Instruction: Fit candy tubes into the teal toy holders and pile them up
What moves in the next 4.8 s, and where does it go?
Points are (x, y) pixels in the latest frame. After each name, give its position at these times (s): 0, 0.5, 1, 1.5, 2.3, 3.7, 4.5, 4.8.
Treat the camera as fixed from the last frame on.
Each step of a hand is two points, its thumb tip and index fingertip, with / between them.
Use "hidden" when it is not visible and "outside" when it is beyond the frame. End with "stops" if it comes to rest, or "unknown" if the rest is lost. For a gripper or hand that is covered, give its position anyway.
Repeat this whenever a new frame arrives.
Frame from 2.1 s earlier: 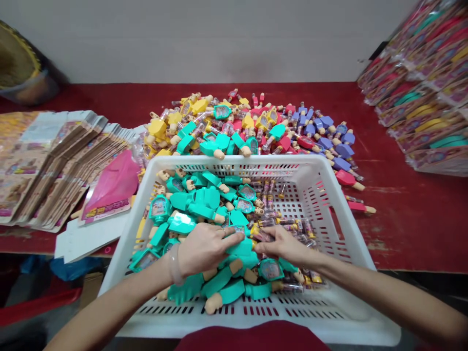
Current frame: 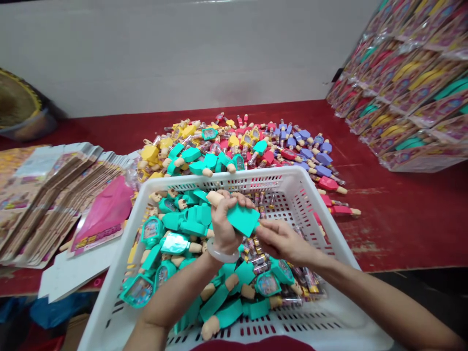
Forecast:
teal toy holder: (241, 217) (234, 216) (232, 210) (238, 220) (233, 242) (203, 136) stops
candy tube with yellow cap: (263, 231) (261, 239) (254, 223) (257, 233) (269, 245) hidden hidden hidden
left hand: (237, 200)/(232, 202) (229, 197)/(224, 196) (229, 195)/(223, 197) (236, 200)/(231, 202) (236, 220)/(226, 215) (258, 210)/(253, 208) (213, 178)/(225, 185) (210, 183)/(222, 194)
right hand: (257, 227)/(254, 243) (253, 223)/(243, 244) (248, 225)/(246, 227) (250, 219)/(253, 229) (260, 227)/(264, 249) (260, 204)/(263, 203) (247, 215)/(245, 203) (244, 222)/(242, 208)

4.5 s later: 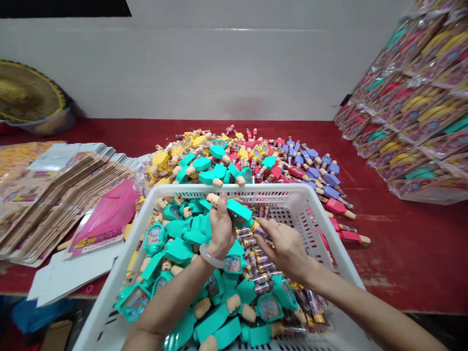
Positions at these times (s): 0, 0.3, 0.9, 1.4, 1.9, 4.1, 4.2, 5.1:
teal toy holder: (238, 212) (237, 217) (239, 219) (237, 211) (237, 211) (221, 156) stops
teal toy holder: hidden hidden hidden hidden hidden (247, 213) (234, 204) (241, 230)
left hand: (226, 193)/(236, 201) (223, 198)/(233, 210) (226, 201)/(229, 207) (227, 198)/(228, 202) (229, 195)/(232, 199) (251, 203)/(249, 197) (241, 192)/(243, 188) (230, 208)/(241, 217)
right hand: (257, 235)/(255, 221) (253, 242)/(252, 227) (259, 223)/(257, 241) (258, 222)/(257, 232) (255, 226)/(252, 218) unknown

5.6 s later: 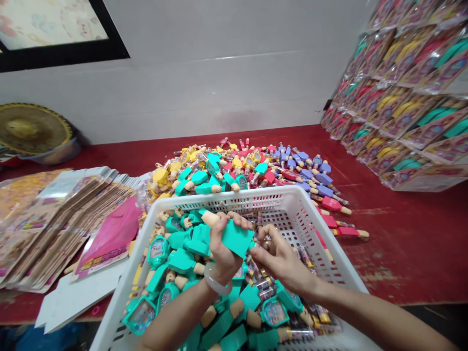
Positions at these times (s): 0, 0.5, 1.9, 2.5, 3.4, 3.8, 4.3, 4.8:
teal toy holder: (237, 239) (231, 222) (238, 230) (201, 170) (203, 173) stops
teal toy holder: (234, 270) (234, 270) (234, 270) (234, 270) (232, 266) (225, 259) (233, 278) (234, 276)
candy tube with yellow cap: (263, 244) (254, 232) (256, 240) (220, 175) stops
candy tube with yellow cap: hidden hidden hidden hidden hidden (248, 248) (255, 270) (255, 277)
candy tube with yellow cap: hidden hidden hidden hidden hidden (258, 250) (268, 285) (265, 274)
left hand: (226, 216)/(230, 224) (218, 205)/(224, 211) (227, 209)/(228, 214) (190, 156)/(196, 162) (239, 285)/(231, 251) (232, 265)/(234, 252) (236, 275)/(238, 276) (238, 287)/(244, 270)
right hand: (252, 246)/(260, 243) (248, 236)/(247, 237) (245, 245)/(251, 244) (270, 213)/(269, 209) (255, 218)/(260, 216) (260, 255)/(247, 242) (263, 279)/(249, 264) (255, 281)/(254, 276)

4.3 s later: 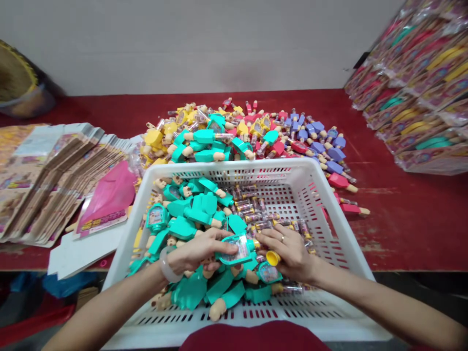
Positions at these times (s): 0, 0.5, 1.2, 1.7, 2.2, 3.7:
teal toy holder: (236, 250) (236, 248) (199, 140) (205, 137) stops
teal toy holder: hidden hidden hidden (243, 230) (239, 259) (216, 156)
candy tube with yellow cap: (260, 244) (258, 248) (225, 138) (227, 138) (227, 138) hidden
candy tube with yellow cap: (273, 258) (267, 245) (281, 212) (268, 227) (261, 255) (220, 136)
left hand: (240, 247)/(240, 247) (241, 257)/(246, 241) (214, 171)/(202, 158) (248, 242)/(245, 223) (246, 268)/(242, 255) (215, 192)/(208, 164)
right hand: (266, 251)/(254, 238) (257, 251)/(256, 246) (269, 213)/(266, 205) (267, 233)/(269, 235) (260, 244)/(261, 249) (274, 214)/(274, 214)

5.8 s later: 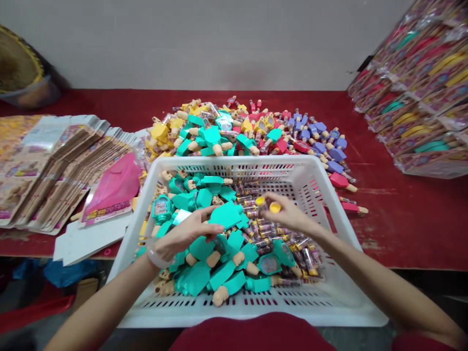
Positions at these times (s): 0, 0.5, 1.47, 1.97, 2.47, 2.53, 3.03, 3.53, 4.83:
teal toy holder: (225, 215) (232, 238) (233, 248) (242, 250) (232, 238) (232, 235) (211, 139) stops
teal toy holder: hidden hidden hidden hidden hidden hidden (206, 197) (243, 238) (249, 259)
candy tube with yellow cap: (262, 203) (255, 235) (253, 243) (261, 250) (257, 233) (255, 229) (214, 121) stops
candy tube with yellow cap: (275, 208) hidden hidden (268, 242) (276, 223) (275, 219) (275, 211) (262, 230) (264, 253)
left hand: (226, 228)/(226, 216) (238, 244)/(237, 234) (238, 250)/(236, 260) (230, 251)/(245, 246) (233, 248)/(239, 229) (231, 235)/(236, 219) (229, 219)/(224, 207) (248, 240)/(250, 233) (259, 262)/(249, 263)
right hand: (264, 211)/(259, 204) (259, 233)/(249, 226) (259, 247)/(245, 240) (261, 264)/(268, 263) (261, 239)/(260, 236) (260, 229)/(258, 227) (263, 216)/(261, 210) (266, 231)/(265, 230) (265, 248)/(263, 249)

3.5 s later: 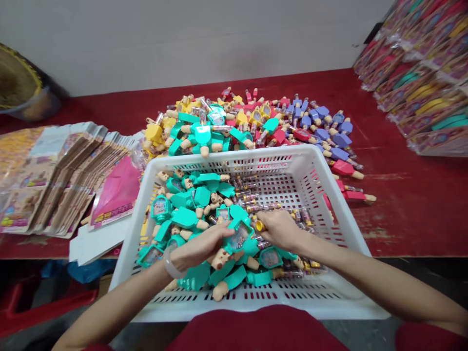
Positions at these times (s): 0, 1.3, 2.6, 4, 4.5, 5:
teal toy holder: (238, 235) (244, 256) (245, 248) (225, 256) (234, 250) (232, 257)
candy tube with yellow cap: (260, 225) (262, 248) (261, 249) (248, 252) (252, 250) (255, 253)
left hand: (241, 238)/(246, 229) (253, 259)/(244, 260) (244, 259)/(245, 248) (230, 267)/(228, 260) (224, 254)/(233, 242) (240, 268)/(234, 261)
right hand: (263, 227)/(262, 225) (262, 244)/(261, 244) (257, 266)/(267, 263) (249, 262)/(247, 248) (244, 246)/(253, 264) (257, 250)/(258, 250)

